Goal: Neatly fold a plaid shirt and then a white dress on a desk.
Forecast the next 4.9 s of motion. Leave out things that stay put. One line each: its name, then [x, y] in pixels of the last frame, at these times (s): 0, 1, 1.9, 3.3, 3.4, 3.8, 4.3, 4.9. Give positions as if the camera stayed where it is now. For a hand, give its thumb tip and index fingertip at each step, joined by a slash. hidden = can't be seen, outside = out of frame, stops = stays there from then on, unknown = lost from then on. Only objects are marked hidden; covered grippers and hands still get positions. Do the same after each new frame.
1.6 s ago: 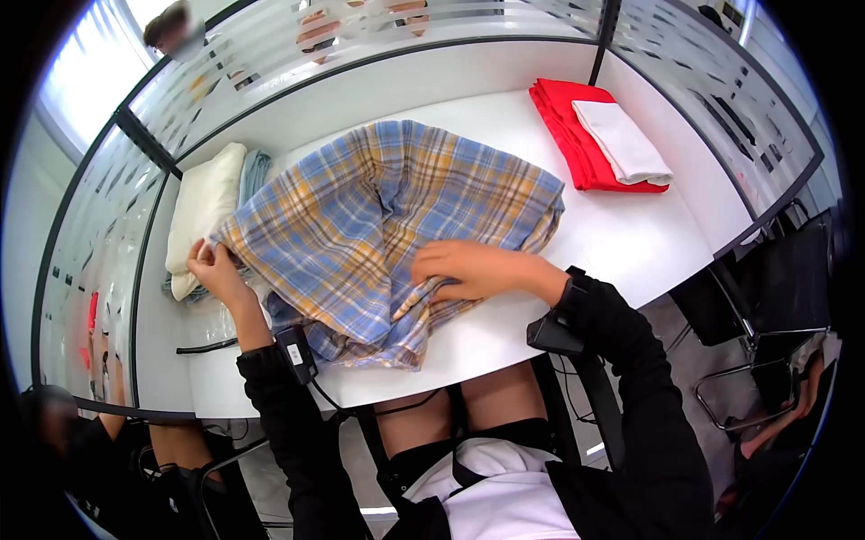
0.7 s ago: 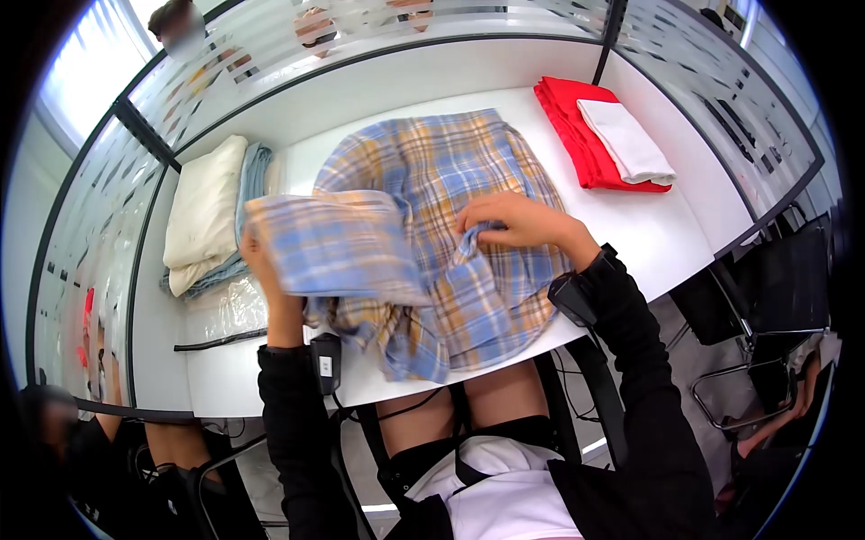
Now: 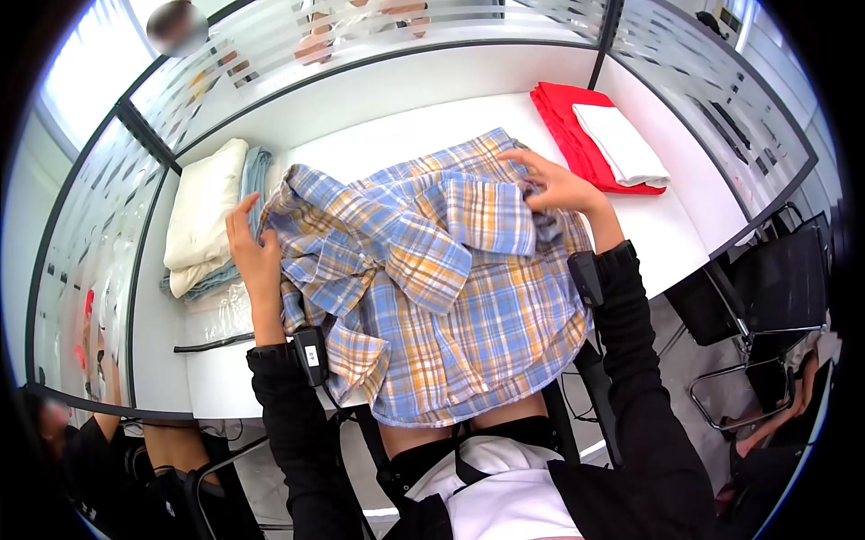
blue and yellow plaid shirt: [439, 277] [446, 271] [446, 268] [364, 227] [374, 213] [361, 220] [386, 215] [405, 211]
left hand: [263, 231]/[255, 197] [358, 251]/[327, 193] [333, 223]/[319, 214] [191, 146]/[141, 107] [184, 135]/[145, 91] [75, 131]/[78, 73] unknown
right hand: [526, 209]/[501, 158] [510, 158]/[515, 154] [530, 175]/[520, 176] outside outside outside unknown

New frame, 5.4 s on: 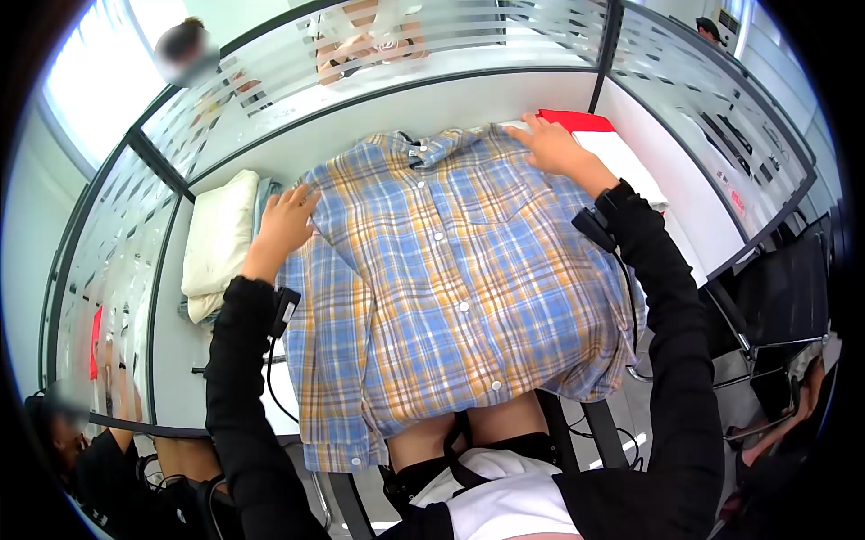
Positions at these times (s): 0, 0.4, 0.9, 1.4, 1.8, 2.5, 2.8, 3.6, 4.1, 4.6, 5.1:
blue and yellow plaid shirt: [449, 270] [451, 282] [455, 281] [452, 280] [452, 279] [455, 281] [454, 277] [460, 289] [465, 316] [470, 332] [472, 340]
left hand: [308, 227]/[318, 194] [357, 369]/[358, 314] [328, 393]/[328, 351] [144, 255]/[145, 245] [234, 314]/[222, 290] [331, 458]/[317, 440] [343, 441]/[331, 423] [370, 456]/[355, 438] [386, 479]/[352, 436] [361, 473]/[357, 466] [335, 470]/[336, 465]
right hand: [534, 156]/[509, 129] [562, 251]/[546, 222] [605, 299]/[618, 252] [608, 333]/[620, 271] [656, 238]/[654, 231] [635, 328]/[635, 323] [623, 357]/[633, 343] [634, 370]/[641, 347] [641, 362]/[650, 344] [651, 350]/[652, 343] [660, 352]/[657, 341]

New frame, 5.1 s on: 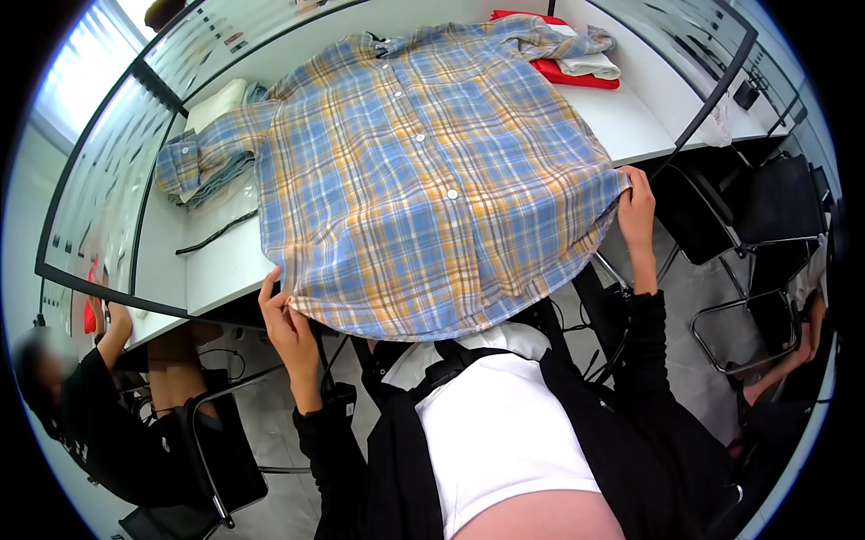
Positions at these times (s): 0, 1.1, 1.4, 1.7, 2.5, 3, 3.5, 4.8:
blue and yellow plaid shirt: [427, 159] [428, 158] [429, 158] [428, 160] [427, 157] [426, 150] [426, 150] [415, 135]
left hand: [291, 300]/[293, 293] [254, 323]/[247, 300] [264, 333]/[256, 306] [294, 338]/[293, 318] [299, 321]/[303, 311] [301, 319]/[304, 307] [259, 276]/[263, 254] [349, 94]/[357, 91]
right hand: [628, 184]/[622, 171] [620, 185]/[618, 173] [622, 195]/[612, 169] [620, 205]/[606, 177] [616, 195]/[611, 186] [615, 194]/[617, 182] [643, 128]/[635, 113] [602, 38]/[602, 47]

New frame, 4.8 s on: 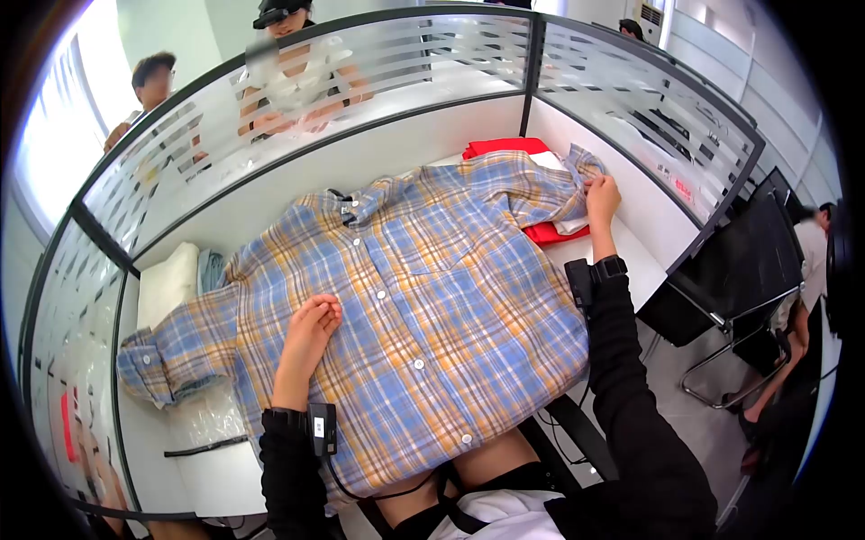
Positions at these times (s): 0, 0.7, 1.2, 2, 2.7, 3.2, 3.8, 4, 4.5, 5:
left hand: [323, 303]/[333, 299] [324, 303]/[335, 300] [320, 300]/[333, 296] [306, 306]/[303, 264] [247, 313]/[262, 308] [268, 318]/[279, 318] stops
right hand: [594, 172]/[592, 180] [588, 138]/[589, 141] [485, 123]/[489, 97] [485, 339]/[472, 301] [530, 269]/[533, 256] [563, 285]/[566, 269] [602, 333]/[612, 325] [609, 343]/[614, 338] [614, 363]/[617, 362] [518, 311]/[515, 284]

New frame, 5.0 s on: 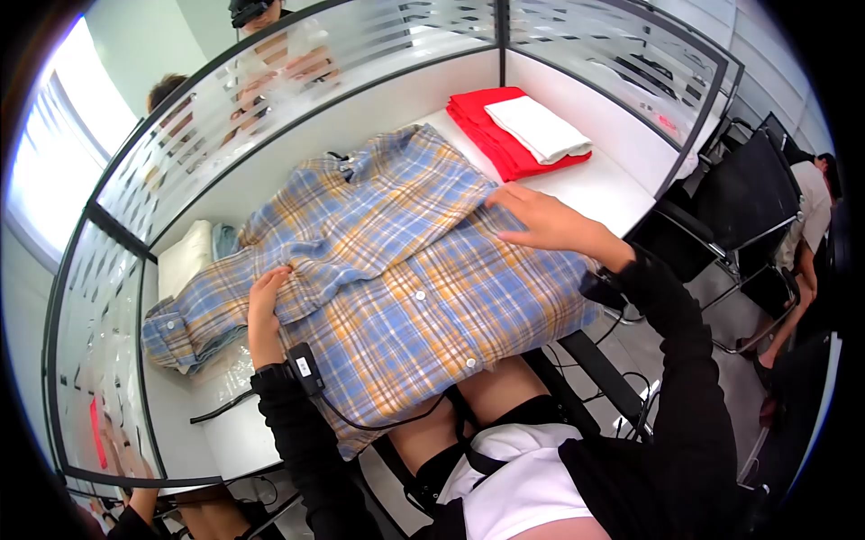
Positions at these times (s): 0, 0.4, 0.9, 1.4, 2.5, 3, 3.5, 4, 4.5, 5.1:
left hand: [283, 273]/[288, 270] [283, 310]/[287, 300] [287, 335]/[281, 321] [203, 333]/[181, 330] [304, 295]/[296, 246] [292, 393]/[279, 359] [283, 262]/[260, 254] [279, 276]/[262, 281] [283, 284]/[272, 291] [274, 284]/[269, 291]
right hand: [505, 232]/[499, 208] [494, 195]/[480, 184] [506, 197]/[482, 182] [390, 204]/[379, 204] [421, 172]/[408, 206] [444, 279]/[396, 229] [428, 211]/[429, 203] [436, 198]/[444, 200] [431, 203]/[444, 199] [431, 204]/[443, 197]

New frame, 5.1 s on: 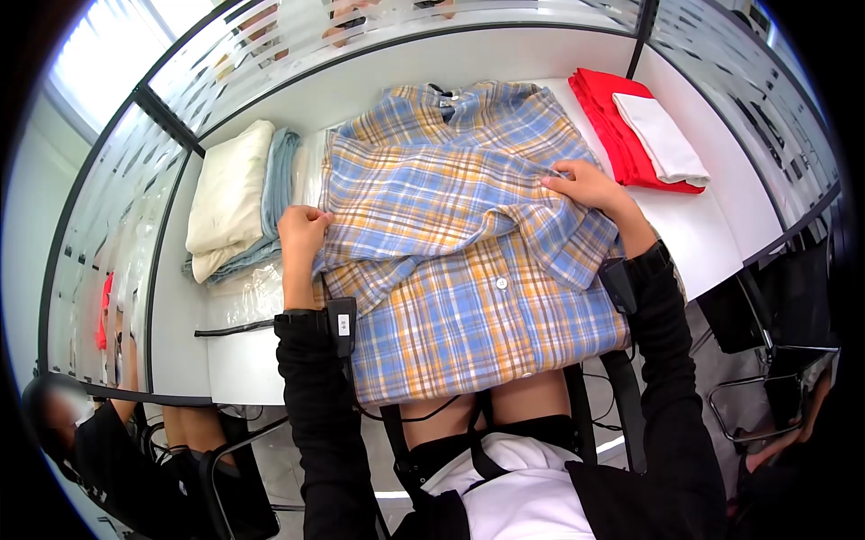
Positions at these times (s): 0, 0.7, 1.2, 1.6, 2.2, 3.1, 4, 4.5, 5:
left hand: [330, 215]/[322, 222] [302, 214]/[300, 212] [325, 232]/[316, 211] [327, 232]/[316, 210] [302, 189]/[289, 181] [507, 424]/[523, 353] [333, 141]/[331, 132] [329, 149]/[322, 136] [402, 114]/[374, 113]
right hand: [542, 182]/[552, 177] [548, 186]/[553, 189] [554, 187]/[548, 187] [553, 190]/[558, 189] [551, 191]/[557, 186] [547, 188]/[553, 184] [548, 186]/[558, 186] [551, 183]/[562, 185] [534, 115]/[543, 108]

